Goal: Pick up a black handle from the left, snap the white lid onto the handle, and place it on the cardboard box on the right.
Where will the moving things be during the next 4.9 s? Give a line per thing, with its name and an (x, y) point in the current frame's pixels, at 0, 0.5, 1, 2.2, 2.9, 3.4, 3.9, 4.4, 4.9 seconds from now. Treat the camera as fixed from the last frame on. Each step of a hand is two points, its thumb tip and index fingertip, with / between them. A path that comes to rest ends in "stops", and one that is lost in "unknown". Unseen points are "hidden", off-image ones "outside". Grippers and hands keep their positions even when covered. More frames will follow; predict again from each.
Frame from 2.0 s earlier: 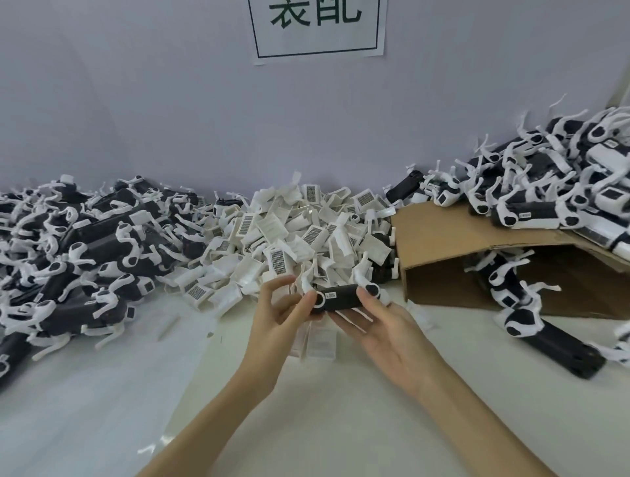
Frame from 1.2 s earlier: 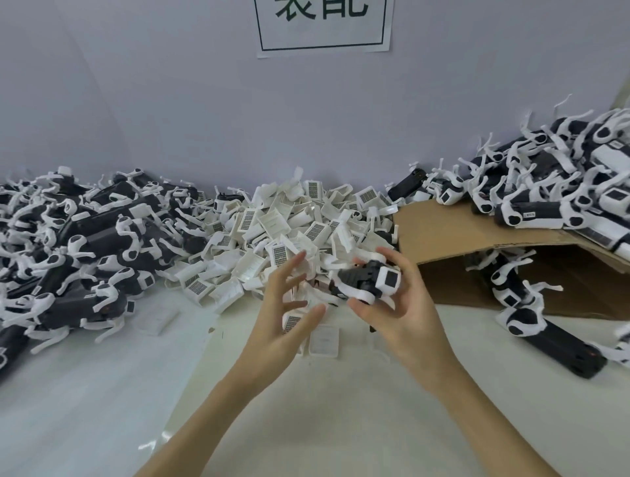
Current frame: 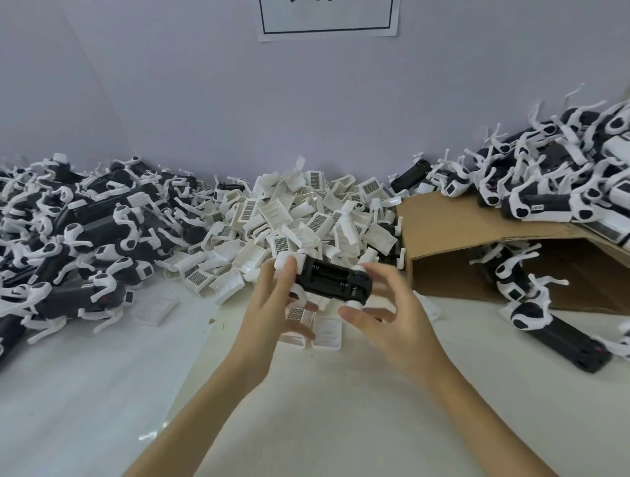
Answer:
black handle with white legs: (330, 280) (322, 292) (344, 296) (336, 297) (295, 281) (321, 292) (337, 306) (333, 306) (340, 311)
white lid with barcode: (428, 307) (428, 307) (428, 307) (428, 307) (399, 285) (377, 270) (377, 270) (342, 297) (348, 302)
left hand: (296, 257)/(305, 268) (293, 263)/(307, 280) (323, 291)/(305, 240) (350, 320)/(310, 277) (274, 262)/(272, 252) (295, 270)/(303, 279) (306, 283)/(318, 282) (323, 290)/(325, 282) (316, 288)/(338, 285)
right hand: (337, 308)/(356, 267) (329, 323)/(364, 243) (366, 275)/(344, 285) (362, 290)/(346, 316) (384, 305)/(393, 281) (375, 282)/(380, 264) (366, 282)/(376, 276) (329, 321)/(343, 261) (334, 329)/(342, 276)

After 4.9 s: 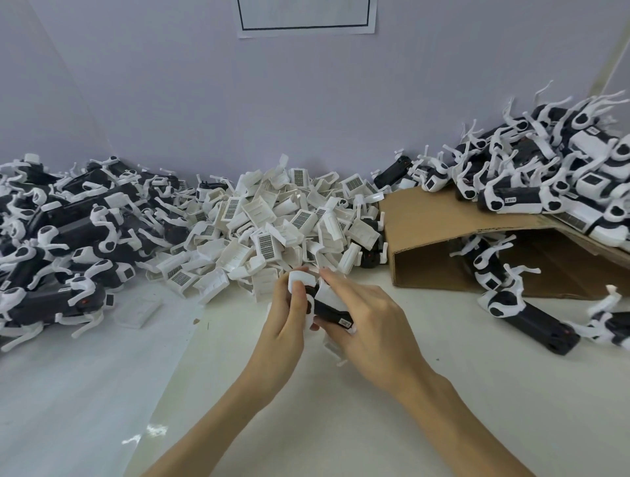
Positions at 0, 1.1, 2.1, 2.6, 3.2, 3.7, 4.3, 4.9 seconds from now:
black handle with white legs: (324, 305) (324, 302) (318, 300) (326, 303) (320, 296) (322, 303) (317, 303) (312, 299)
white lid with barcode: (331, 296) (330, 294) (325, 292) (334, 304) (319, 305) (322, 311) (322, 311) (317, 305)
left hand: (299, 284)/(321, 280) (303, 286)/(317, 281) (292, 279)/(307, 276) (294, 285)/(309, 256) (308, 290)/(302, 261) (312, 294)/(308, 269) (316, 299)/(310, 272) (310, 288)/(301, 271)
right hand: (318, 323)/(325, 271) (320, 320)/(326, 275) (319, 318)/(328, 273) (337, 304)/(327, 305) (328, 311)/(332, 289) (322, 314)/(316, 291) (313, 333)/(316, 305) (328, 305)/(321, 295)

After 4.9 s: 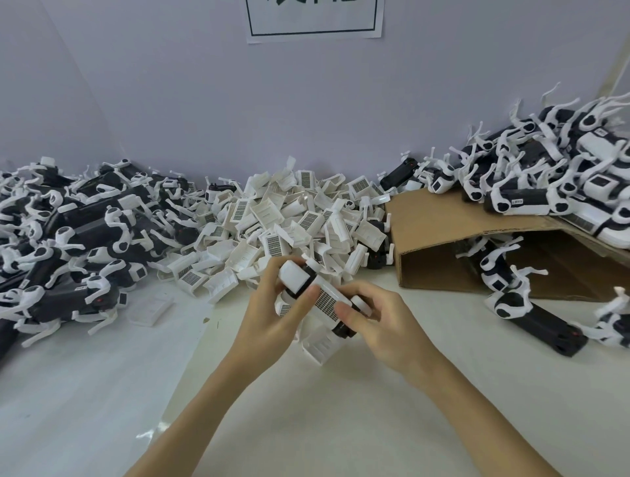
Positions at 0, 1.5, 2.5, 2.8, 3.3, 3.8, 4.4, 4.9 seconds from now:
black handle with white legs: (320, 299) (323, 286) hidden hidden hidden hidden hidden hidden
white lid with barcode: (326, 304) (329, 284) hidden hidden hidden hidden hidden hidden
black handle with white legs: hidden hidden hidden hidden (187, 212) (341, 282) (335, 276) (338, 289)
left hand: (318, 287)/(310, 271) (306, 277)/(309, 261) (285, 283)/(291, 274) (194, 245)/(195, 221) (203, 206)/(196, 194) (324, 266)/(322, 255) (312, 269)/(316, 266) (280, 255)/(325, 277)
right hand: (336, 304)/(329, 295) (334, 314)/(333, 280) (366, 263)/(349, 266) (357, 268)/(338, 276) (355, 271)/(335, 280) (362, 260)/(342, 270) (352, 252)/(340, 269) (351, 315)/(353, 260)

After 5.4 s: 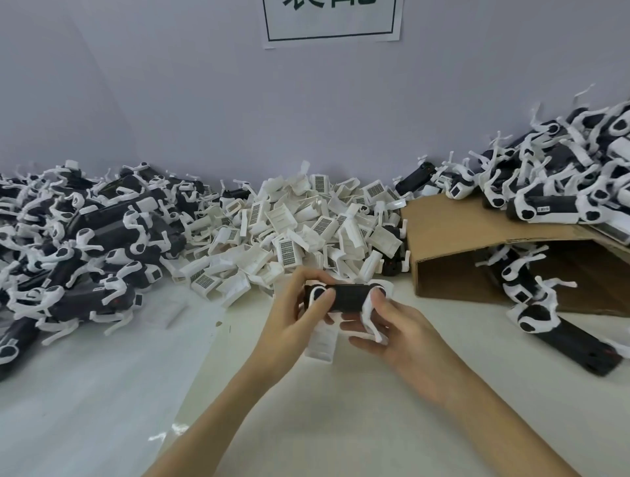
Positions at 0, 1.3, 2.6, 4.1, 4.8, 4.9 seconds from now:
black handle with white legs: (346, 298) (348, 289) (336, 298) (300, 274) (348, 308) (351, 312)
white lid with barcode: (322, 343) (322, 343) (322, 343) (333, 345) (416, 301) (415, 298)
left hand: (329, 292)/(333, 285) (316, 268)/(343, 271) (323, 274)/(317, 267) (270, 263)/(280, 271) (327, 279)/(325, 290) (331, 284)/(329, 292)
right hand: (372, 292)/(348, 306) (387, 277)/(347, 304) (362, 297)/(359, 288) (335, 355)/(335, 355) (421, 302)/(408, 302) (425, 289)/(409, 299)

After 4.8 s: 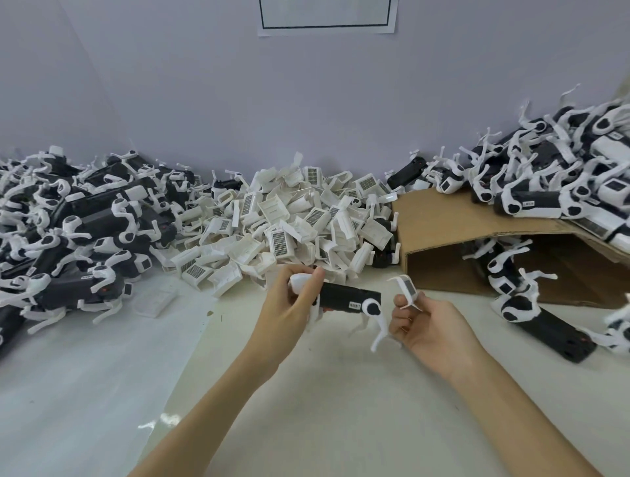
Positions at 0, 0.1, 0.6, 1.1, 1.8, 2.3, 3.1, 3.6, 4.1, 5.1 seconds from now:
black handle with white legs: (340, 297) (343, 301) (343, 305) (356, 317) (346, 311) (341, 313) (353, 303) (354, 312) (343, 296) (336, 296)
white lid with barcode: (406, 291) (405, 289) (397, 283) (400, 265) (354, 302) (348, 304) (353, 292) (359, 304) (341, 306) (344, 301)
left hand: (319, 268)/(317, 279) (323, 273)/(321, 282) (326, 279)/(322, 284) (349, 300)/(345, 282) (331, 279)/(336, 270) (337, 284)/(335, 287) (343, 306)/(347, 284) (348, 323)/(359, 300) (338, 299)/(333, 275) (331, 284)/(326, 268)
right hand: (410, 293)/(398, 292) (414, 280)/(398, 289) (384, 283)/(388, 274) (390, 278)/(401, 251) (351, 311)/(340, 278) (344, 326)/(341, 280) (347, 318)/(370, 294) (371, 293)/(350, 300) (349, 314)/(349, 283) (328, 332)/(340, 279)

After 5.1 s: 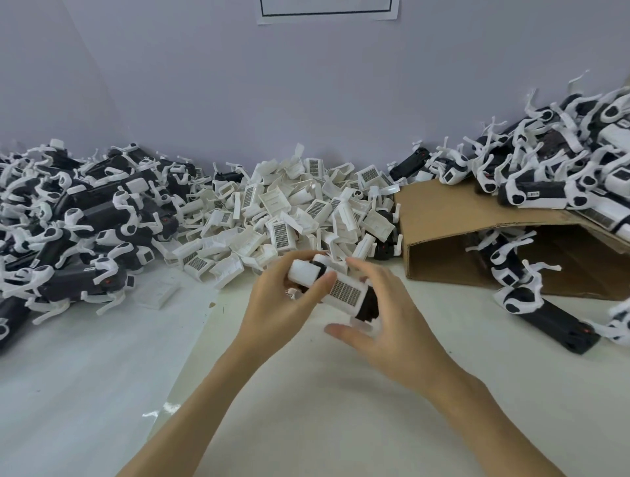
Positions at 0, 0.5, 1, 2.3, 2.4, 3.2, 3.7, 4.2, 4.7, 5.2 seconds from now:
black handle with white legs: (337, 287) (354, 287) (360, 292) outside hidden hidden hidden hidden hidden hidden
black handle with white legs: hidden hidden hidden hidden hidden (164, 216) (241, 178) (370, 251) (372, 258) (361, 261)
black handle with white legs: hidden hidden hidden hidden hidden hidden (218, 227) (233, 288) stops
left hand: (332, 275)/(327, 259) (369, 308)/(341, 272) (350, 282)/(343, 280) (272, 242)/(293, 257) (268, 244)/(284, 255) (147, 226)/(156, 216) (244, 158)/(248, 160) (351, 229)/(372, 216) (353, 255)/(320, 218) (339, 268)/(337, 239)
right hand: (328, 323)/(341, 270) (353, 310)/(354, 268) (360, 314)/(355, 269) (477, 172)/(425, 180) (429, 211)/(390, 211) (380, 245)/(349, 246) (380, 249)/(348, 249) (343, 252)/(354, 231) (398, 244)/(367, 249) (378, 269)/(370, 256)

